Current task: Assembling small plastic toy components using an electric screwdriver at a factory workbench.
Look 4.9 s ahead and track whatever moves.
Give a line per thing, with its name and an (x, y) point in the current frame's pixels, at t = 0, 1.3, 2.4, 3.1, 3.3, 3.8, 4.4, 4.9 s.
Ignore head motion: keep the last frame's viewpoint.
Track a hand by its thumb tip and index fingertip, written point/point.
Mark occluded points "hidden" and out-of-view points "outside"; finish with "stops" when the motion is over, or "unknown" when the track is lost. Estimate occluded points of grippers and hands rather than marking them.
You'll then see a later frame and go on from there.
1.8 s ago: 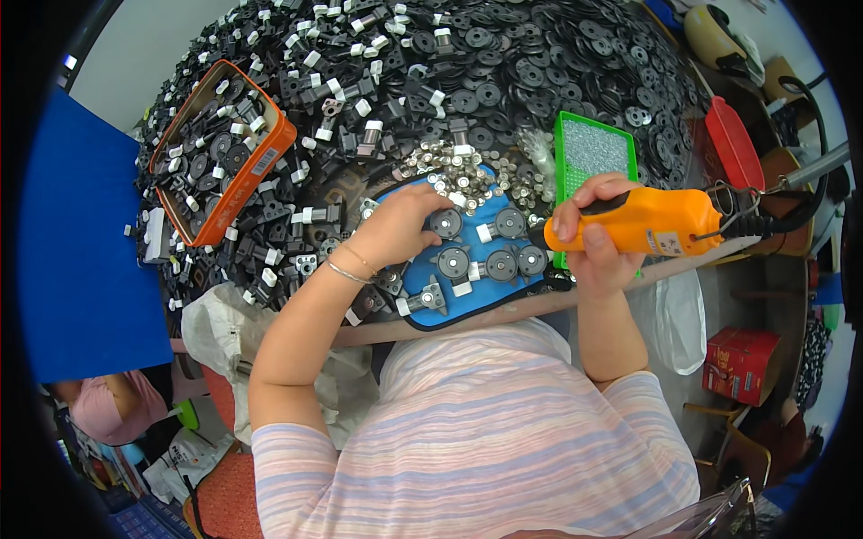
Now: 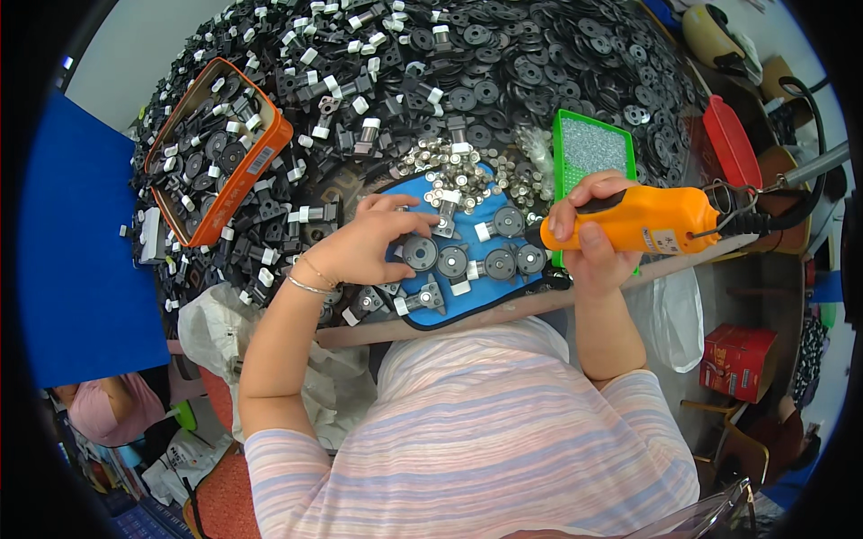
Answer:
orange electric screwdriver: hidden (636, 225) (613, 213) (557, 189) (524, 186) (501, 191) (660, 183) (650, 187)
black plastic disc: (419, 252) (440, 223) (441, 223) (444, 222) (446, 222) (442, 223) (443, 220) (449, 217)
left hand: (407, 275)/(425, 239) (432, 241)/(444, 206) (436, 241)/(448, 208) (437, 240)/(449, 208) (440, 239)/(449, 209) (440, 234)/(445, 213) (437, 237)/(440, 208) (441, 237)/(439, 204)

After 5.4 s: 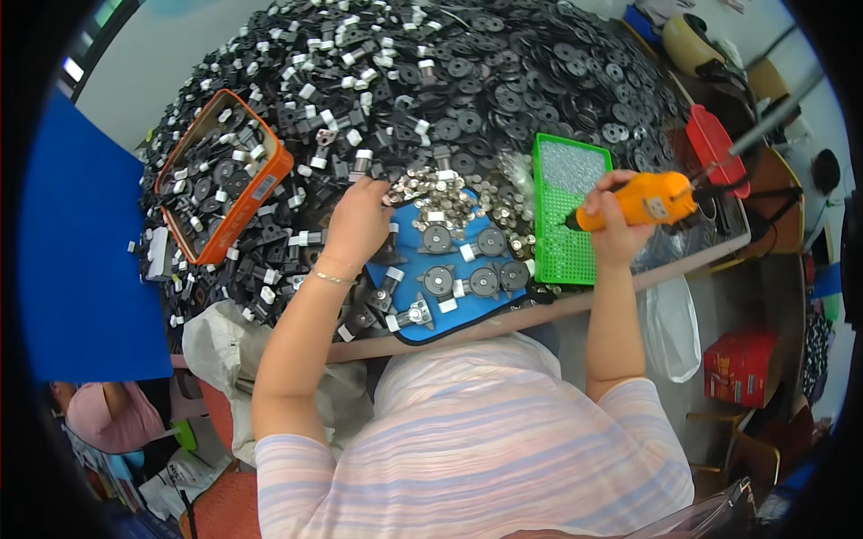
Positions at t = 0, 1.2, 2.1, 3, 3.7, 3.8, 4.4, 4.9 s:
orange electric screwdriver: (634, 202) (624, 182) (633, 208) (580, 221) (516, 184) (496, 183) (452, 180) (454, 180)
left hand: (388, 211)/(387, 192) (388, 175)/(384, 173) (394, 173)/(400, 163) (403, 271)/(376, 239) (404, 284)/(384, 236) (402, 283)/(390, 240) (402, 274)/(389, 241) (402, 272)/(384, 239)
right hand: (601, 194)/(619, 176) (596, 185)/(605, 165) (598, 204)/(615, 182) (538, 233)/(547, 198) (463, 214)/(472, 175) (446, 214)/(454, 174) (399, 216)/(402, 180) (401, 215)/(405, 178)

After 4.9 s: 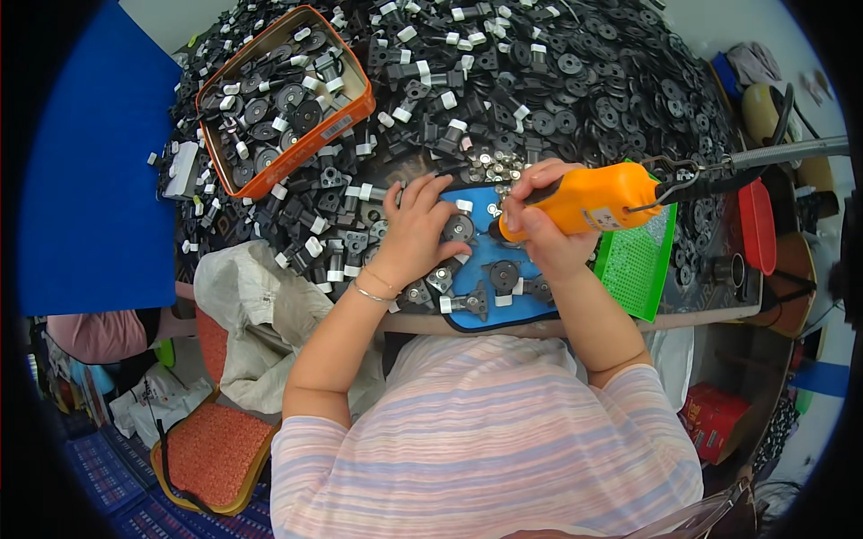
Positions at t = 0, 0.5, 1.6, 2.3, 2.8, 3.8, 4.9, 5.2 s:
orange electric screwdriver: (583, 202) hidden (573, 196) (540, 195) (709, 236) (698, 252) (704, 284) (718, 286)
black plastic disc: (457, 229) (457, 231) (474, 226) (474, 226) (473, 227) (479, 224) stops
left hand: (464, 252)/(455, 216) (459, 255)/(456, 217) (469, 244)/(478, 210) (471, 238)/(476, 214) (458, 249)/(469, 213) (472, 249)/(464, 209) (561, 137)/(562, 119) (551, 131)/(554, 119)

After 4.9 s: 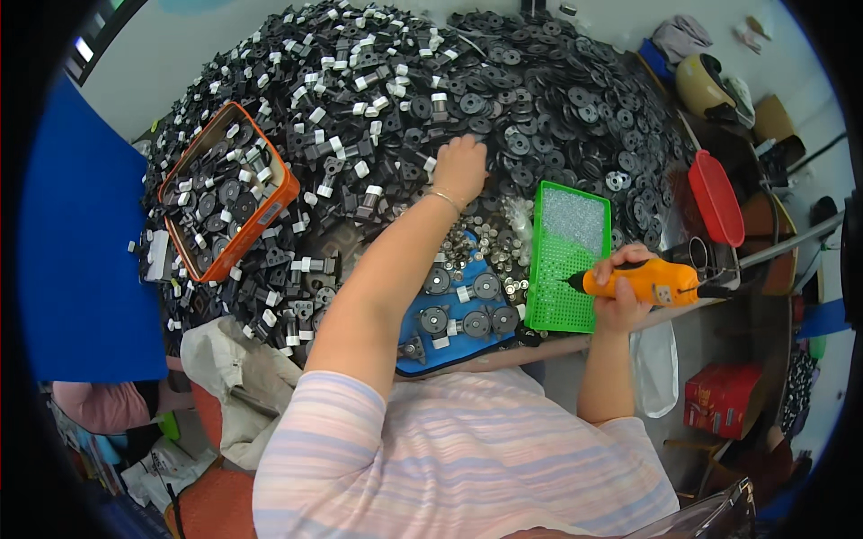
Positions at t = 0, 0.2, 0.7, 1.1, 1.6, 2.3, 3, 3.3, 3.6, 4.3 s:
orange electric screwdriver: (641, 283) (654, 282) (569, 275) (553, 276) (470, 234) (398, 215) (383, 211) (574, 223) (633, 248) (630, 248)
black plastic disc: hidden (466, 160) (357, 265) (355, 268) (356, 268) (354, 269) (359, 268) (362, 266) (368, 268) (373, 266)
left hand: (483, 173)/(480, 155) (464, 172)/(465, 160) (364, 277)/(366, 270) (376, 281)/(362, 258) (384, 275)/(361, 253) (386, 277)/(365, 252) (386, 276)/(365, 252) (384, 276)/(363, 253) (382, 276)/(356, 260) (382, 273)/(353, 265)
right hand: (619, 281)/(631, 257) (635, 280)/(646, 253) (544, 289)/(548, 244) (523, 291)/(530, 248) (420, 258)/(429, 220) (357, 241)/(357, 213) (349, 251)/(344, 218) (536, 238)/(540, 198) (599, 241)/(614, 224) (594, 238)/(610, 224)

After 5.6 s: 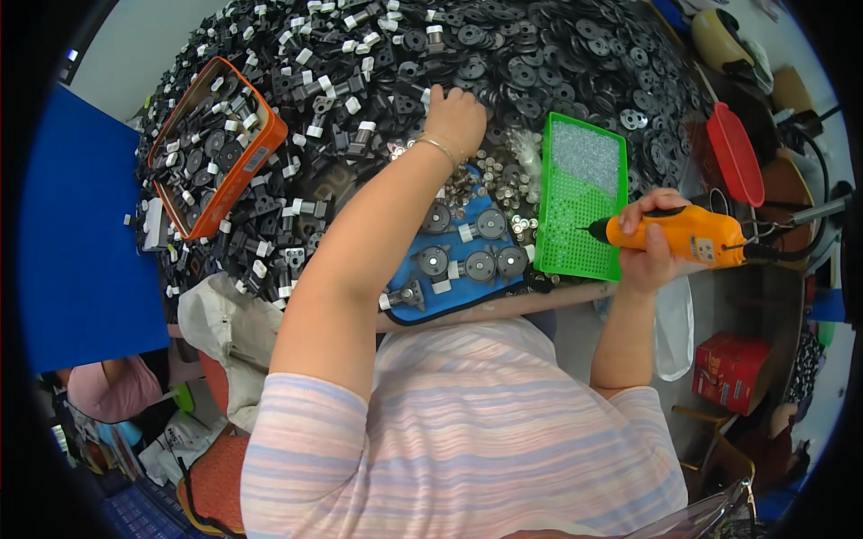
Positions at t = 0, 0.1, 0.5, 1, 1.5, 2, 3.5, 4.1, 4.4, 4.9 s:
orange electric screwdriver: (677, 234) (676, 238) (679, 239) (575, 242) (530, 270) (500, 272) (494, 264) (500, 318) (495, 323) (485, 317)
black plastic disc: hidden hidden (472, 102) (405, 290) (405, 292) (412, 295) (417, 293) (426, 289) stops
left hand: (471, 124)/(472, 117) (472, 126)/(473, 119) (461, 122)/(468, 110) (409, 305)/(403, 277) (414, 313)/(398, 275) (424, 317)/(401, 281) (423, 309)/(415, 275) (439, 302)/(421, 278) stops
right hand: (648, 229)/(661, 202) (648, 233)/(661, 207) (654, 233)/(666, 204) (539, 269)/(536, 219) (472, 300)/(474, 251) (439, 305)/(442, 254) (431, 295)/(434, 252) (442, 332)/(446, 298) (438, 335)/(444, 300) (424, 328)/(423, 301)

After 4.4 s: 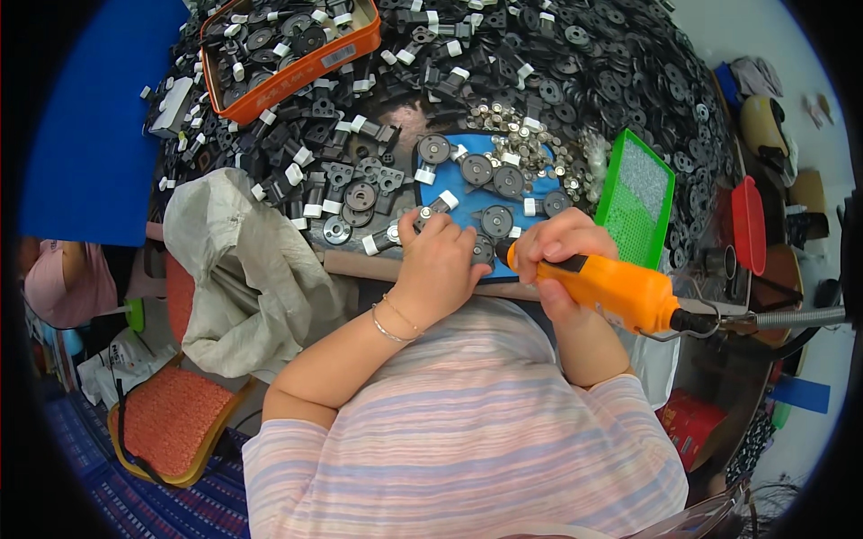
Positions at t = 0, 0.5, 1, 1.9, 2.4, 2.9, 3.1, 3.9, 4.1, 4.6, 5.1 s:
orange electric screwdriver: (600, 284) (589, 277) (688, 249) (697, 254) (705, 253) (695, 256) (689, 255) (663, 244) (654, 243) (648, 241) (640, 239)
black plastic disc: (360, 195) (360, 195) (360, 195) (360, 195) (360, 195) (360, 195) (360, 197) (358, 198) (358, 192) (367, 234) (389, 230)
left hand: (481, 268)/(473, 243) (481, 267)/(470, 245) (482, 271)/(472, 237) (472, 270)/(466, 231) (472, 269)/(463, 219) (350, 185)/(352, 160) (354, 211)/(349, 192) (362, 207)/(355, 193) (367, 205)/(362, 197) (370, 246)/(372, 234) (391, 255)/(388, 218)
right hand: (533, 287)/(549, 251) (514, 278)/(523, 248) (661, 258)/(665, 213) (673, 236)/(686, 226) (688, 240)/(701, 225) (680, 251)/(689, 224) (673, 253)/(680, 223) (643, 252)/(647, 212) (633, 252)/(636, 211) unknown

